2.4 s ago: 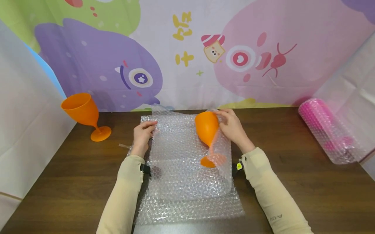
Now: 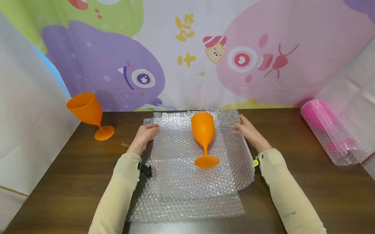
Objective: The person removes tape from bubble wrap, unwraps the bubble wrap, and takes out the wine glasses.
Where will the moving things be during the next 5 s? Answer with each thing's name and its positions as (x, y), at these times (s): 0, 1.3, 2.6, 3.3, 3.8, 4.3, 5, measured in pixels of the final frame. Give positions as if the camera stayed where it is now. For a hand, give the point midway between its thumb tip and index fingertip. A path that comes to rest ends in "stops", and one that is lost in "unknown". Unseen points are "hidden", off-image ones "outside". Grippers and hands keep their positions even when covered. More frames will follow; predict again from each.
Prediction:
orange plastic wine glass: (204, 136) (204, 136) (203, 136) (199, 137) (193, 132) (183, 125) (168, 116)
left hand: (158, 126) (169, 99) (197, 122) (196, 123) (189, 118) (178, 112) (162, 105)
right hand: (234, 121) (238, 133) (241, 144) stops

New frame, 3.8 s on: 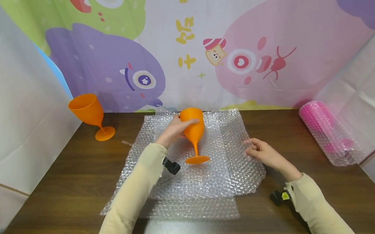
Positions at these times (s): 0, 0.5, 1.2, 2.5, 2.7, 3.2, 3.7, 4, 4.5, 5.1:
orange plastic wine glass: (193, 132) (184, 125) (168, 116) (123, 103) (114, 109) (92, 116) (74, 123) (66, 127) (63, 131) (65, 131)
left hand: (189, 118) (178, 113) (163, 105) (121, 98) (112, 103) (90, 110) (74, 117) (66, 122) (66, 126) (65, 127)

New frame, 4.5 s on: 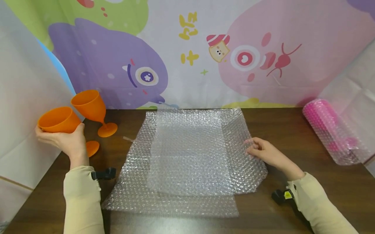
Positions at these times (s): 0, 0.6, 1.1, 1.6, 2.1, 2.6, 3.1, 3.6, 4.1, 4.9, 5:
pink plastic wine glass: (329, 126) (329, 126) (329, 126) (329, 126) (329, 126) (329, 126) (331, 128) (322, 127) (315, 126) (300, 124) (297, 123)
pinkish bubble wrap sheet: (334, 132) (334, 132) (334, 132) (334, 132) (334, 132) (334, 132) (334, 133) (325, 133) (318, 133) (303, 130) (299, 130)
left hand: (67, 122) (66, 123) (59, 122) (55, 114) (68, 96) (86, 88) (117, 86) (146, 97) (163, 105) (172, 112) (173, 112)
right hand: (241, 145) (241, 145) (242, 144) (249, 138) (285, 126) (336, 120) (343, 126) (328, 126) (315, 129) (298, 130) (293, 130)

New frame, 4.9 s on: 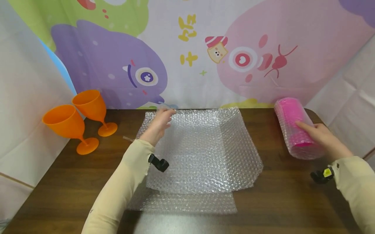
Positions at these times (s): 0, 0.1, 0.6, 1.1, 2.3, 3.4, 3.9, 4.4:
pink plastic wine glass: (295, 122) (292, 121) (269, 118) (251, 117) (214, 136) stops
pinkish bubble wrap sheet: (298, 128) (294, 128) (272, 124) (253, 123) (216, 145) stops
left hand: (172, 111) (173, 112) (176, 114) (181, 113) (203, 117) (204, 120) stops
right hand: (293, 128) (288, 128) (269, 124) (253, 120) (212, 146) (213, 122) stops

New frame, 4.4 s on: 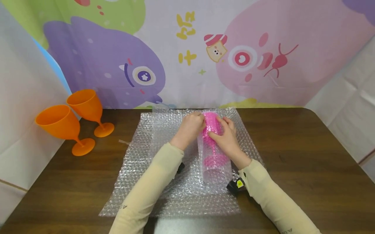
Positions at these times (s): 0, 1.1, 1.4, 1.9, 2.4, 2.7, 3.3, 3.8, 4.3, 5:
left hand: (201, 121) (199, 117) (196, 112) (199, 112) (195, 112) (194, 112) (185, 112) (181, 112) (176, 114) (172, 118)
right hand: (211, 124) (210, 124) (212, 124) (210, 119) (205, 120) (202, 123) (205, 122) (210, 118) (215, 116) (221, 116)

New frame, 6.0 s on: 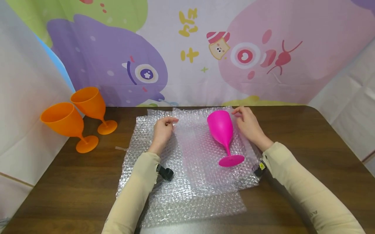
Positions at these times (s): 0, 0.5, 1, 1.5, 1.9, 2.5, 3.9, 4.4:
pink plastic wine glass: (223, 134) (219, 135) (209, 136) (217, 135) (217, 135) (214, 135) stops
pinkish bubble wrap sheet: (214, 150) (216, 148) (217, 149) (216, 147) (218, 146) stops
left hand: (173, 122) (172, 124) (172, 125) (174, 122) (174, 121) (174, 118) (205, 121) (206, 122)
right hand: (232, 116) (236, 113) (240, 115) (242, 119) (243, 122) (245, 126) (243, 127) (242, 128)

